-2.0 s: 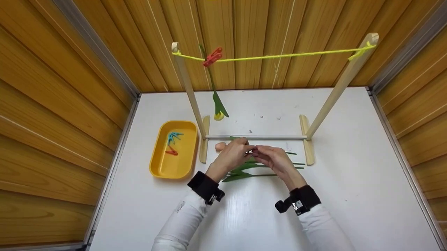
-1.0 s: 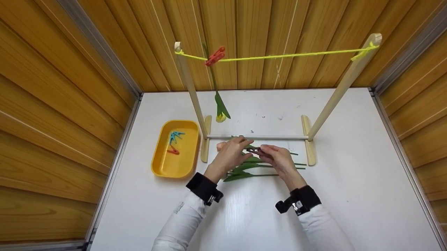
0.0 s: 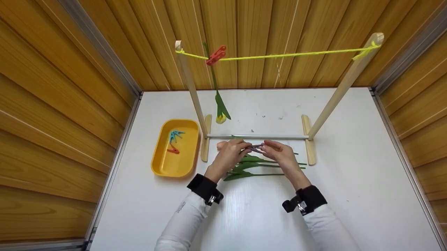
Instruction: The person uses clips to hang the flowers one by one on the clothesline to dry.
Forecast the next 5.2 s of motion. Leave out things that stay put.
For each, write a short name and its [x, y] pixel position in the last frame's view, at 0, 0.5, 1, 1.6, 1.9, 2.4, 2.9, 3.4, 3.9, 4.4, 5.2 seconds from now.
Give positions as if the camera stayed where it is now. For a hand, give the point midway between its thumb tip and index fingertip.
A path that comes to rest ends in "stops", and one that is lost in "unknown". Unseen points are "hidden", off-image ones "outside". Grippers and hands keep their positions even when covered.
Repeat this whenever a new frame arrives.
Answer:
purple clothespin: [256, 148] [255, 146] [256, 146] [255, 147] [256, 148] [265, 141] [267, 140] [269, 140] [268, 141] stops
pale blue tulip: [251, 175] [251, 175] [251, 175] [251, 175] [251, 175] [251, 175] [251, 175] [253, 175] [253, 174] [252, 173] [246, 149]
left hand: [255, 151] [256, 149] [257, 148] [258, 151] [258, 151] [257, 161] [258, 176] [257, 178] [255, 177] [255, 174] [249, 152]

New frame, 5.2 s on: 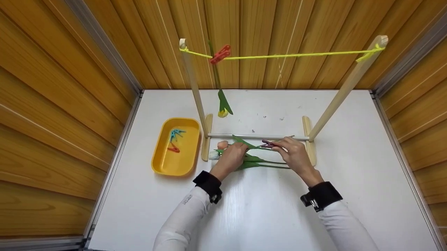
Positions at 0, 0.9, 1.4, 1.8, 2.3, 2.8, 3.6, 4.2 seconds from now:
purple clothespin: [268, 144] [267, 146] [267, 147] [267, 146] [270, 139] [270, 132] [266, 99] [260, 65]
pale blue tulip: [247, 149] [241, 119] [238, 108] [235, 101] stops
left hand: [250, 152] [246, 123] [242, 114] [241, 105] stops
right hand: [276, 148] [275, 150] [274, 152] [274, 151] [278, 143] [280, 135] [277, 101] [269, 65]

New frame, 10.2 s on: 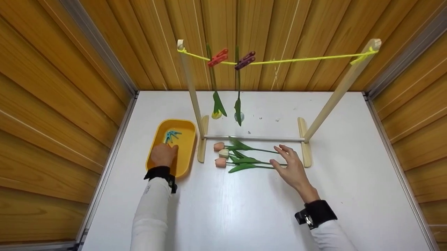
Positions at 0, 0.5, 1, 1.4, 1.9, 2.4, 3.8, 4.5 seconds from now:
red clothespin: hidden [168, 146] [175, 138] [188, 136] [210, 143] [233, 150] [253, 153] [255, 153]
left hand: [177, 154] [175, 150] [180, 145] [192, 140] [213, 147] [234, 153] [258, 157] [256, 155]
right hand: [276, 156] [275, 157] [273, 156] [271, 153] [269, 153] [265, 155] [259, 157] [263, 156]

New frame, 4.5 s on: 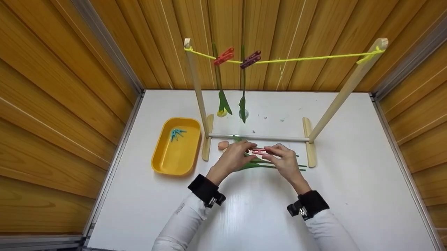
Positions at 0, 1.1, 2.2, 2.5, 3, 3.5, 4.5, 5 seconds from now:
red clothespin: [259, 151] [273, 148] [274, 149] stops
pink tulip: [258, 165] [258, 165] [259, 168] [257, 169] [256, 167] [252, 159] [255, 132] [256, 116]
left hand: [260, 154] [261, 166] [260, 170] [257, 169] [255, 170] [252, 164] [259, 136] [261, 121]
right hand: [267, 155] [281, 152] [281, 153] stops

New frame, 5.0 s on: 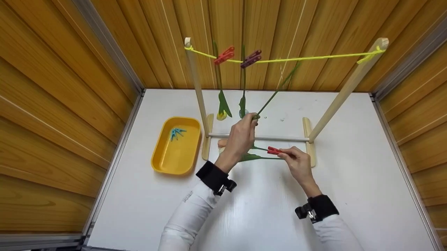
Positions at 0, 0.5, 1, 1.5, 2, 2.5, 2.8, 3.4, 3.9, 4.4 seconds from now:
red clothespin: [275, 151] [275, 151] [276, 149] [282, 134] [287, 110] [295, 77] [291, 63] [277, 58] [276, 60] [273, 63]
pink tulip: [256, 116] [254, 108] stops
left hand: [261, 121] [260, 112] stops
right hand: [282, 155] [282, 155] [284, 153] [291, 138] [298, 114] [307, 81] [302, 62] [288, 55] [284, 57] [281, 59]

